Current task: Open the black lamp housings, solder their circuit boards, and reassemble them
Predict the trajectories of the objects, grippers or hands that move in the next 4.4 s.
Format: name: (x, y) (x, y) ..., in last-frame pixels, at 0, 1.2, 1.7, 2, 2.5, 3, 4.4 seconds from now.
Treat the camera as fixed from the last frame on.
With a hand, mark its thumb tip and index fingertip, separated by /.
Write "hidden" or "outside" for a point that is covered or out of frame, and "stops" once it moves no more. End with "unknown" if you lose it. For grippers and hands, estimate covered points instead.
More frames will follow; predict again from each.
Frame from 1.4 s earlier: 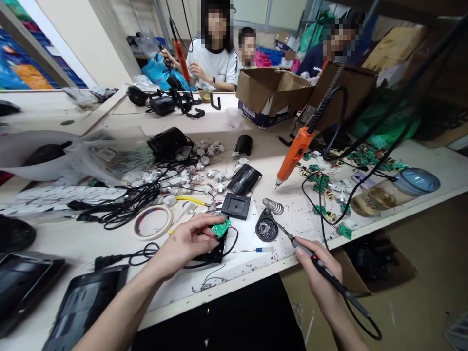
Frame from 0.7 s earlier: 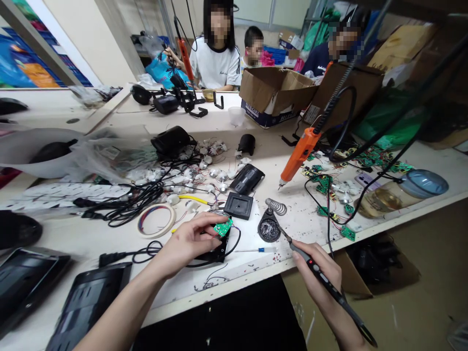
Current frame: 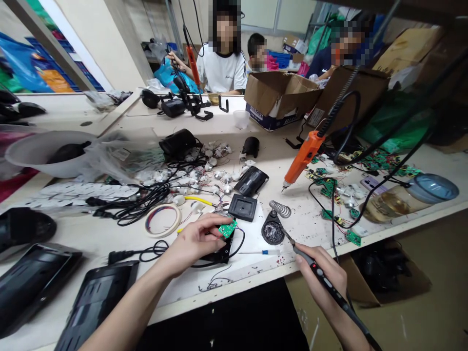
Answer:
soldering iron: (320, 273) (276, 265) (261, 255) (262, 256) (260, 258) (261, 254) (271, 292)
right hand: (300, 256)/(295, 247) (258, 239)/(252, 229) (239, 226)/(235, 218) (240, 226)/(236, 218) (239, 225)/(235, 216) (242, 224)/(239, 216) (251, 277)/(237, 265)

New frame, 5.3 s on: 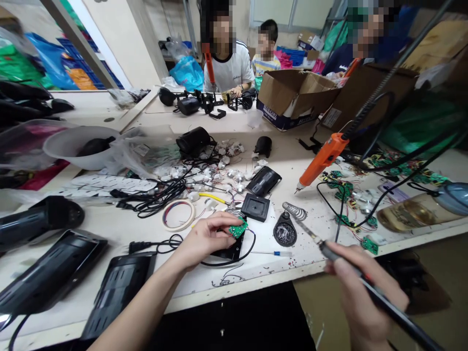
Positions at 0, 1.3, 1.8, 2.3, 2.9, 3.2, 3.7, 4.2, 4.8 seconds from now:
soldering iron: (355, 273) (334, 256) stops
small green circuit board: (238, 229) (256, 245) (256, 245) (254, 244) (256, 244) (254, 254) (231, 259) (227, 257) (235, 255)
black lamp housing base with wiring and cord: (229, 250) (229, 250) (229, 250) (233, 238) (234, 237) (232, 238) (235, 235) stops
right hand: (322, 265)/(314, 250) (272, 253)/(272, 250) (274, 241)/(270, 238) (259, 253)/(256, 243) (263, 251)/(256, 241) (261, 260)/(254, 251) (239, 260)/(230, 261) (239, 251)/(235, 259) (234, 296)/(226, 288)

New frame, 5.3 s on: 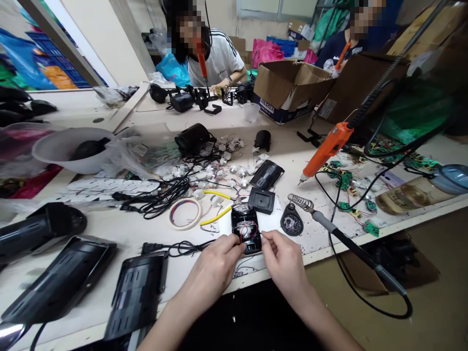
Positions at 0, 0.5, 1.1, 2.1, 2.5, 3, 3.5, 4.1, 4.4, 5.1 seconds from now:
small green circuit board: (249, 248) (250, 247) (249, 248) (248, 240) (248, 240) (247, 240) (246, 241) (242, 244) (236, 247) (236, 247)
black lamp housing base with wiring and cord: (246, 228) (245, 227) (239, 230) (237, 224) (237, 225) (236, 225) (237, 224) (239, 226) (238, 229) (236, 229)
left hand: (238, 252)/(247, 250) (238, 252)/(247, 250) (241, 256)/(247, 254) (241, 246)/(245, 248) (240, 248)/(245, 250) (237, 250)/(242, 254) (237, 250)/(241, 251) (232, 247)/(237, 248) (224, 247)/(232, 247) (219, 254)/(234, 245)
right hand: (266, 239)/(259, 241) (258, 250)/(256, 239) (267, 238)/(261, 237) (261, 236)/(255, 236) (252, 236)/(254, 238) (246, 233)/(248, 237) (254, 242)/(250, 244) (248, 251)/(246, 247) (241, 261)/(238, 255) (248, 249)/(240, 249)

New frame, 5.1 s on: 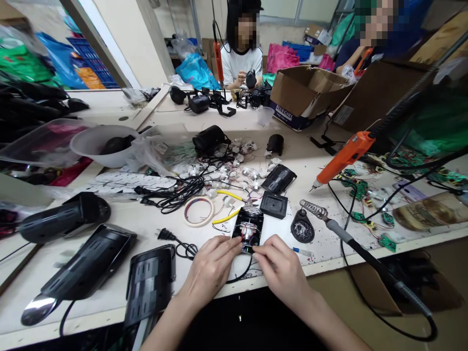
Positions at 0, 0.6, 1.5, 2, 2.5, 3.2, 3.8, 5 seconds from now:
black lamp housing cover: (279, 179) (277, 180) (270, 170) (280, 238) (284, 261) (278, 261) (278, 261) (281, 249)
left hand: (232, 252)/(246, 245) (230, 253)/(245, 246) (223, 248)/(222, 227) (231, 247)/(241, 216) (251, 225)/(257, 227) (242, 251)/(247, 216) (241, 249)/(247, 225) (238, 253)/(240, 215)
right hand: (260, 250)/(252, 250) (270, 187)/(278, 172) (262, 193)/(274, 157) (281, 264)/(281, 226) (291, 285)/(278, 245) (265, 227)/(259, 229) (262, 229)/(260, 234) (280, 282)/(279, 233)

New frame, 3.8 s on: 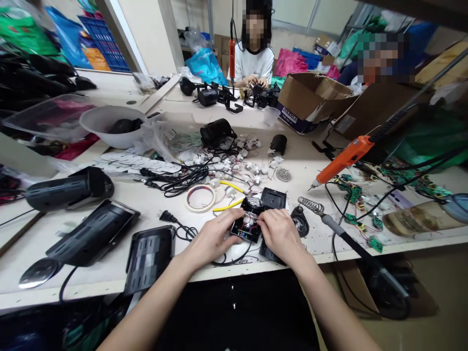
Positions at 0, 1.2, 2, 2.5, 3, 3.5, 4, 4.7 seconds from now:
black lamp housing cover: (273, 251) (277, 239) (279, 227) (276, 204) (275, 242) stops
left hand: (240, 237)/(247, 214) (236, 240)/(242, 203) (242, 259)/(246, 256) (241, 258)/(248, 256) (238, 201)/(242, 199) (254, 231)/(238, 199) (256, 236)/(246, 212) (256, 237)/(244, 212)
right hand: (261, 219)/(259, 225) (273, 271)/(276, 225) (280, 250)/(284, 213) (273, 220)/(288, 193) (276, 257)/(281, 231) (269, 202)/(262, 198) (254, 199)/(252, 200) (262, 202)/(251, 201)

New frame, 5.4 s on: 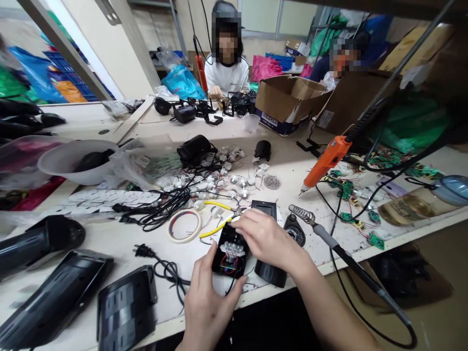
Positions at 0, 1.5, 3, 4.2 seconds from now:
black lamp housing base with wiring and cord: (231, 253) (230, 248) (224, 260) (229, 250)
black lamp housing cover: (271, 269) (273, 255) (248, 249) (240, 249)
left hand: (239, 273)/(214, 245) (235, 268)/(215, 242) (227, 282)/(209, 254) (233, 279)/(216, 251)
right hand: (240, 228)/(231, 230) (272, 262)/(276, 236) (258, 279)/(268, 233) (246, 278)/(257, 232)

